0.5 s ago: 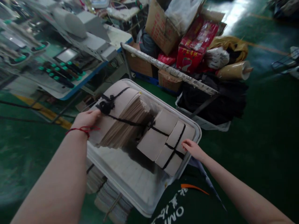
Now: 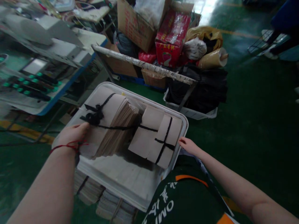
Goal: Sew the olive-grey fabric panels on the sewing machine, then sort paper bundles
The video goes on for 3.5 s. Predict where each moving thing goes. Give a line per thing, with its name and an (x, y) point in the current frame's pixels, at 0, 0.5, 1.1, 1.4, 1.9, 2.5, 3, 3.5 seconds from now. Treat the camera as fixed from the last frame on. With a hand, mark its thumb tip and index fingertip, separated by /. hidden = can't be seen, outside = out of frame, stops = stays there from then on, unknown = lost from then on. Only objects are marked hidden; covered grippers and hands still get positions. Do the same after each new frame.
brown paper bundle with knotted black strap: hidden hidden (112, 141) (101, 143) (92, 143) (74, 155) (52, 168) (54, 167)
right hand: (179, 142)/(178, 144) (174, 147)/(173, 147) (139, 147)/(134, 146) (113, 138)/(104, 135) (112, 144)/(111, 138) (111, 144)/(109, 141) (110, 145)/(106, 143) (112, 143)/(103, 142)

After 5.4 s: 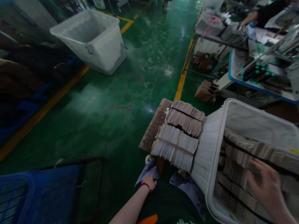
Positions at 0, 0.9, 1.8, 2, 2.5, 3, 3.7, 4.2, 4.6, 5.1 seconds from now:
right hand: (250, 173)/(253, 161) (150, 137)/(151, 137) (151, 137)/(151, 139) (152, 134)/(153, 135) (152, 137)/(151, 139) (151, 138)/(152, 136) (151, 137)/(151, 137) (151, 139)/(150, 140) (147, 142)/(149, 139) (150, 137)/(150, 136)

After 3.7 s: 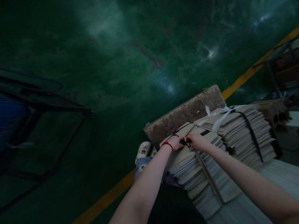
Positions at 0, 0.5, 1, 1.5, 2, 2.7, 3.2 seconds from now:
left hand: (184, 146)/(184, 141) (185, 142)/(183, 140) (186, 144)/(185, 141) (187, 164)/(184, 154) unknown
right hand: (189, 142)/(187, 141) (192, 152)/(188, 150) (185, 154)/(187, 146) (196, 148)/(194, 145) (198, 151)/(196, 146) (172, 128)/(174, 125) (173, 129)/(173, 127)

